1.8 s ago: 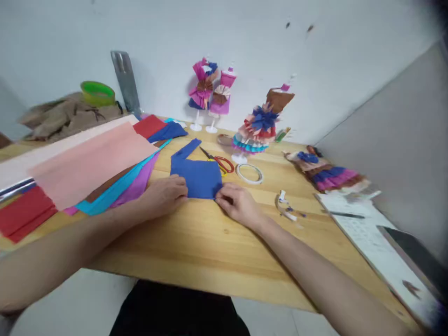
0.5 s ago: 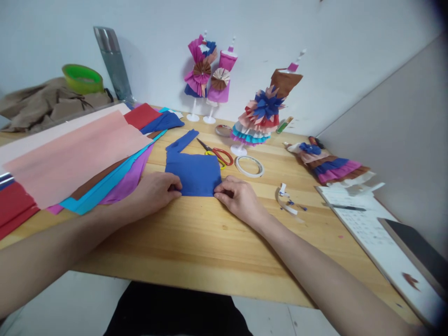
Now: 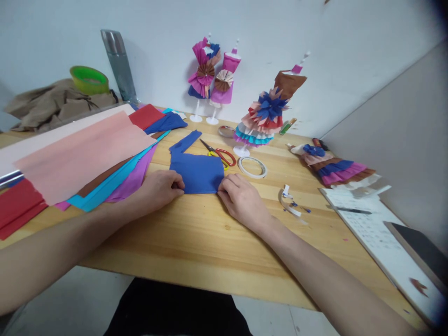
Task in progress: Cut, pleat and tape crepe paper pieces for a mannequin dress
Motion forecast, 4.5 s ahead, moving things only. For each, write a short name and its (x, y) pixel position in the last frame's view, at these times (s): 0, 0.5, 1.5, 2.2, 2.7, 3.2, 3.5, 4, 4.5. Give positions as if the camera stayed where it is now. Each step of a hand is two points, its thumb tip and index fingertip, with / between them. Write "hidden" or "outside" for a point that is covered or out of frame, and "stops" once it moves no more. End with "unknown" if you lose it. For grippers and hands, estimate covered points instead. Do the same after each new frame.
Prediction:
left hand: (180, 190)/(182, 191) (179, 184)/(177, 192) (177, 186)/(180, 187) (177, 184)/(182, 186) (180, 181)/(177, 189) (176, 180)/(174, 188) (175, 186)/(175, 189) stops

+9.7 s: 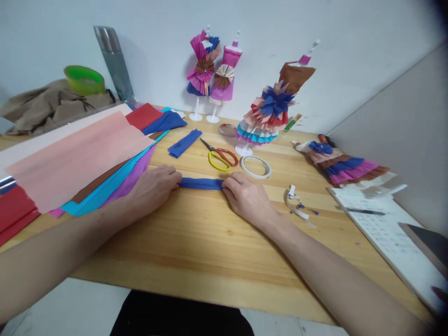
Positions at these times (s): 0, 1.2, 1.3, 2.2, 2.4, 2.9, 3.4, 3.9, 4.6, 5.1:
large blue crepe paper piece: (201, 184) (200, 185) (200, 184) (206, 179) (203, 185) (233, 111) (233, 97) (215, 128) (215, 132) (221, 144)
left hand: (175, 183)/(174, 189) (174, 183)/(174, 186) (175, 181)/(173, 187) (176, 179)/(177, 187) (177, 182)/(174, 187) (183, 88)/(170, 118) (196, 107)/(191, 114) (189, 127)/(186, 132) (215, 129)/(220, 121) (215, 142)/(206, 152)
right hand: (225, 186)/(223, 191) (226, 185)/(222, 187) (225, 184)/(222, 186) (231, 178)/(226, 181) (228, 186)/(230, 190) (300, 107)/(273, 133) (271, 100)/(264, 108) (244, 132)/(249, 137) (235, 135)/(233, 141) (232, 142)/(230, 148)

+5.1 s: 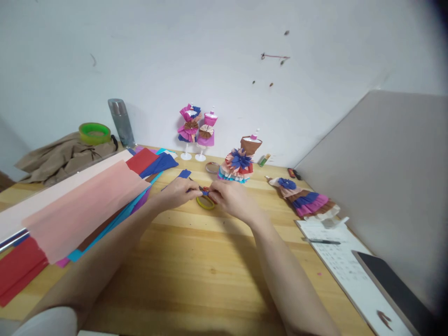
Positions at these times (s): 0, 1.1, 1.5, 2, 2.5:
large blue crepe paper piece: (204, 193) (196, 183) (196, 194) (189, 197) hidden
left hand: (200, 192)/(194, 199) (175, 174)/(170, 181) (201, 196)/(203, 192) (200, 198)/(198, 205) unknown
right hand: (212, 192)/(212, 196) (221, 188)/(218, 192) (211, 194)/(209, 198) (209, 197)/(208, 200) (268, 224)/(259, 219)

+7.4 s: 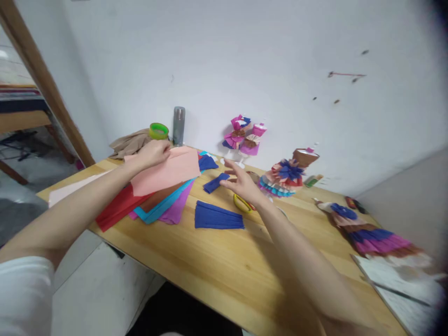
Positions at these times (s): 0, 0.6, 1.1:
peach pink crepe paper sheet: (167, 170) (224, 211) (217, 223)
left hand: (168, 152)/(167, 155) (225, 229)/(226, 230) (222, 249)/(214, 247)
right hand: (219, 180)/(221, 159) (264, 238)/(260, 233) (251, 249)/(242, 241)

